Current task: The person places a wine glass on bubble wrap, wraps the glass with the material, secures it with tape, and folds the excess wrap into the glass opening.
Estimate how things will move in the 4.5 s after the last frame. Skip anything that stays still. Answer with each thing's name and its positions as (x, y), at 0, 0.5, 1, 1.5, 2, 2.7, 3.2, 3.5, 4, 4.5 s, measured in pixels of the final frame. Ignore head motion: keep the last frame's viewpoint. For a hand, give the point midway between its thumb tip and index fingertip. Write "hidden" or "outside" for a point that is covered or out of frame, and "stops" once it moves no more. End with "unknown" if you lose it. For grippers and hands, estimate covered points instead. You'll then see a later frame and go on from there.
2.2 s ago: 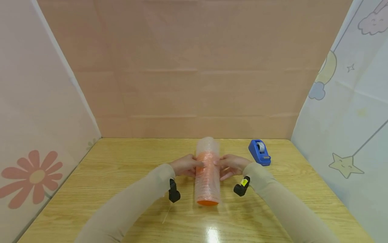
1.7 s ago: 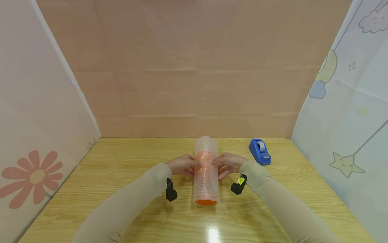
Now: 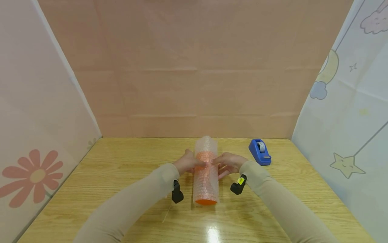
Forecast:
left hand: (201, 159) (206, 166) (206, 167) (206, 166) (206, 166) (211, 168) stops

